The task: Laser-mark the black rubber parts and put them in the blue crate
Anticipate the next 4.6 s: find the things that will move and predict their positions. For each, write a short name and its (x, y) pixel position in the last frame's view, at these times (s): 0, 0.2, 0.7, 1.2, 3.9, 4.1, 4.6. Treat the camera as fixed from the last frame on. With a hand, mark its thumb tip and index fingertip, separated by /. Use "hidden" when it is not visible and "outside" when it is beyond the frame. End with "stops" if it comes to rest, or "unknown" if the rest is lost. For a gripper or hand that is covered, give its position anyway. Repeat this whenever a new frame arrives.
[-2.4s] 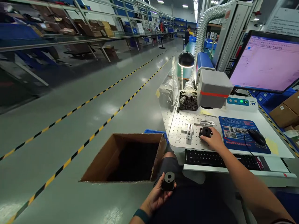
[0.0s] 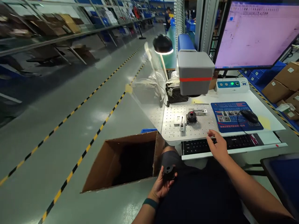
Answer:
black rubber part: (191, 117) (191, 117) (191, 117) (191, 117) outside outside outside
right hand: (208, 138)/(208, 131) (212, 151)/(210, 143) (211, 154)/(208, 146) (209, 153)/(205, 146) outside unknown

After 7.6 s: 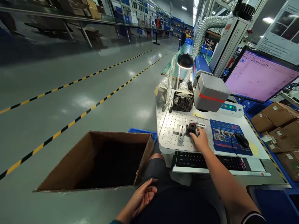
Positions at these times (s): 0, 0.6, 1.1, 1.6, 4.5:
left hand: (153, 178)/(157, 180) (156, 179)/(160, 180) (156, 179)/(160, 180) (155, 179)/(159, 180) (160, 182)/(160, 180)
right hand: (192, 133)/(196, 128) (202, 169)/(199, 162) (200, 171)/(197, 164) (201, 163)/(200, 157) unknown

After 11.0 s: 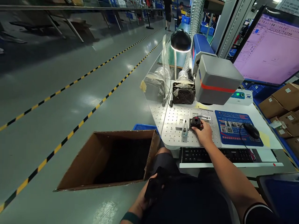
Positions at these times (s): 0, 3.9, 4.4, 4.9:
black rubber part: (196, 123) outside outside hidden
black rubber part: (162, 176) hidden hidden (170, 192)
black rubber part: (153, 190) hidden hidden (156, 219)
right hand: (194, 127)/(199, 121) outside unknown

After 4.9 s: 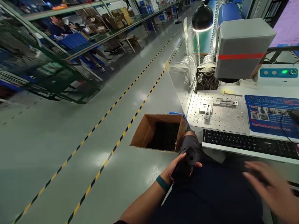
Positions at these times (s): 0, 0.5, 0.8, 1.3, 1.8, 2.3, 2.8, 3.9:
black rubber part: (191, 157) (204, 154) (217, 126) (215, 105) (216, 105) stops
black rubber part: (180, 172) (202, 175) (191, 163) (181, 153) (181, 152) (182, 153) stops
left hand: (187, 153)/(198, 161) (202, 160)/(204, 150) (189, 148)/(193, 148) (182, 145)/(187, 147) (183, 146)/(187, 147) (184, 146)/(187, 148) (184, 147)/(188, 149) (186, 147)/(190, 149)
right hand: (236, 176)/(235, 163) (203, 158)/(205, 148) (217, 130)/(220, 120) (216, 109)/(215, 99) (216, 111)/(222, 98) (216, 110)/(221, 100) (218, 110)/(223, 104) (231, 144)/(228, 136)

